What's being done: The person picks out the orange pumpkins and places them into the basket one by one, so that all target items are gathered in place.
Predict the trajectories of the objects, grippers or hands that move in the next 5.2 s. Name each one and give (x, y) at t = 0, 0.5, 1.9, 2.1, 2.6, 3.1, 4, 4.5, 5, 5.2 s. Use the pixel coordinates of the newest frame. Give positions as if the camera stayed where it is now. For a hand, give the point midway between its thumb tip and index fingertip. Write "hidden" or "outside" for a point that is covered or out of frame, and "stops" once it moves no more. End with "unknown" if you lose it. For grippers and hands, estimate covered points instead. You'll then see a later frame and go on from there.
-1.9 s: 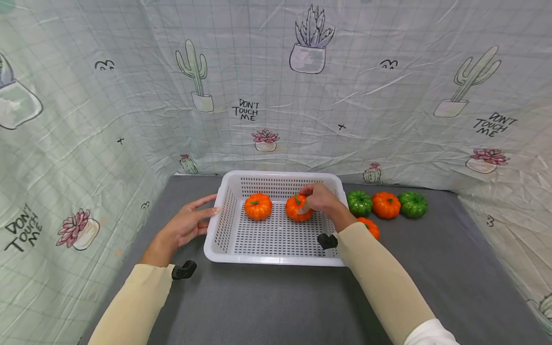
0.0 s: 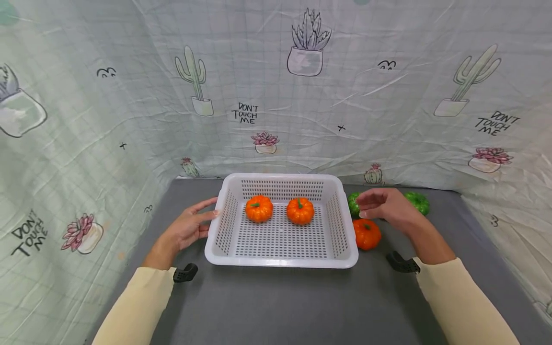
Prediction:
orange pumpkin: (367, 235) (367, 235) (368, 234) (369, 232) (374, 226) (372, 221) (357, 216) (343, 216) (330, 217) (324, 218)
right hand: (357, 207) (371, 223) (367, 233) (370, 231) (376, 224) (375, 218) (359, 214) (345, 215) (333, 215) (327, 216)

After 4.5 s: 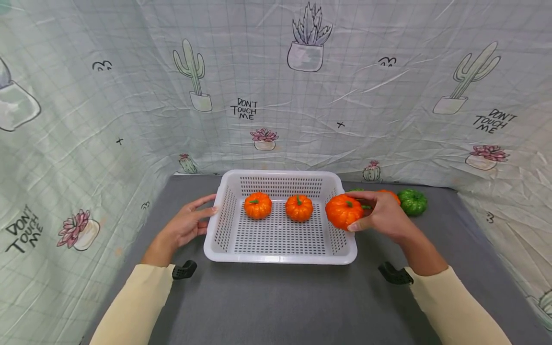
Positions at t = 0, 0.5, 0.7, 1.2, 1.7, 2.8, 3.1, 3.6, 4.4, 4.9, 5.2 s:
orange pumpkin: (344, 212) (331, 212) (326, 214) (311, 215) (298, 215) (272, 221) (266, 225) (260, 227) (257, 229) (258, 231) (259, 233)
right hand: (344, 211) (332, 212) (327, 213) (310, 214) (298, 215) (272, 222) (265, 223) (259, 226) (257, 228) stops

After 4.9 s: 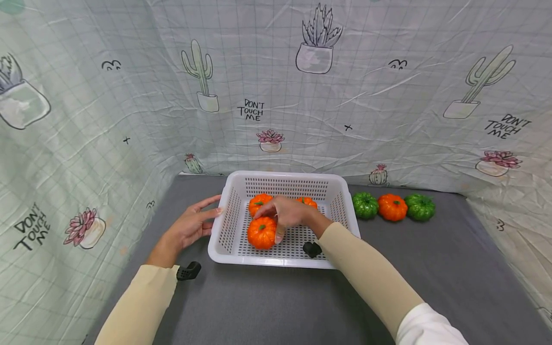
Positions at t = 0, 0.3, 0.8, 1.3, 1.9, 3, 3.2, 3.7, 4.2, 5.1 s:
right hand: (262, 231) (261, 234) (261, 237) (260, 232) (292, 200) (378, 176) (387, 181) (399, 196) (397, 202) (392, 205)

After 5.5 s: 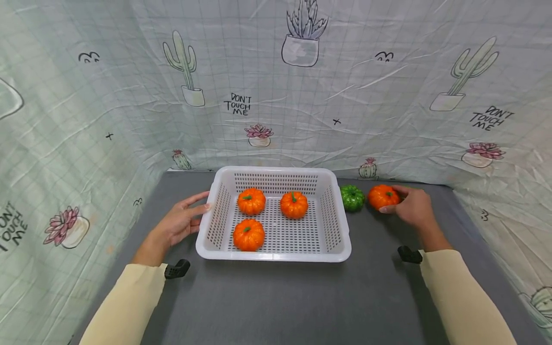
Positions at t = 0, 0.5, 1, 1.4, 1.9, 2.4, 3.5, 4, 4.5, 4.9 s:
orange pumpkin: (383, 198) (385, 198) (376, 202) (366, 206) (355, 207) (342, 212) (324, 217) (317, 219) (312, 221) (307, 224)
right hand: (386, 198) (386, 198) (379, 201) (367, 204) (358, 206) (345, 212) (326, 217) (320, 219) (314, 220) (308, 224)

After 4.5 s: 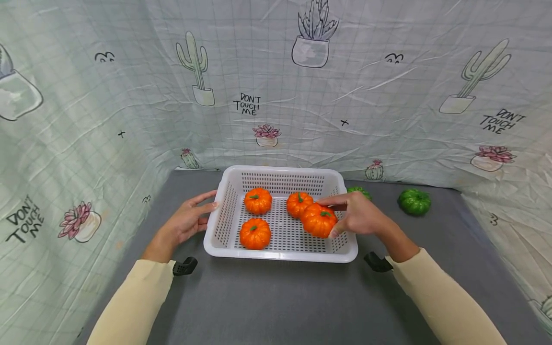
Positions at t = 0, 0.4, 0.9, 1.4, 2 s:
orange pumpkin: (319, 220) (314, 224) (308, 228) (306, 233) (304, 236)
right hand: (320, 220) (315, 224) (308, 228) (303, 234) (303, 237)

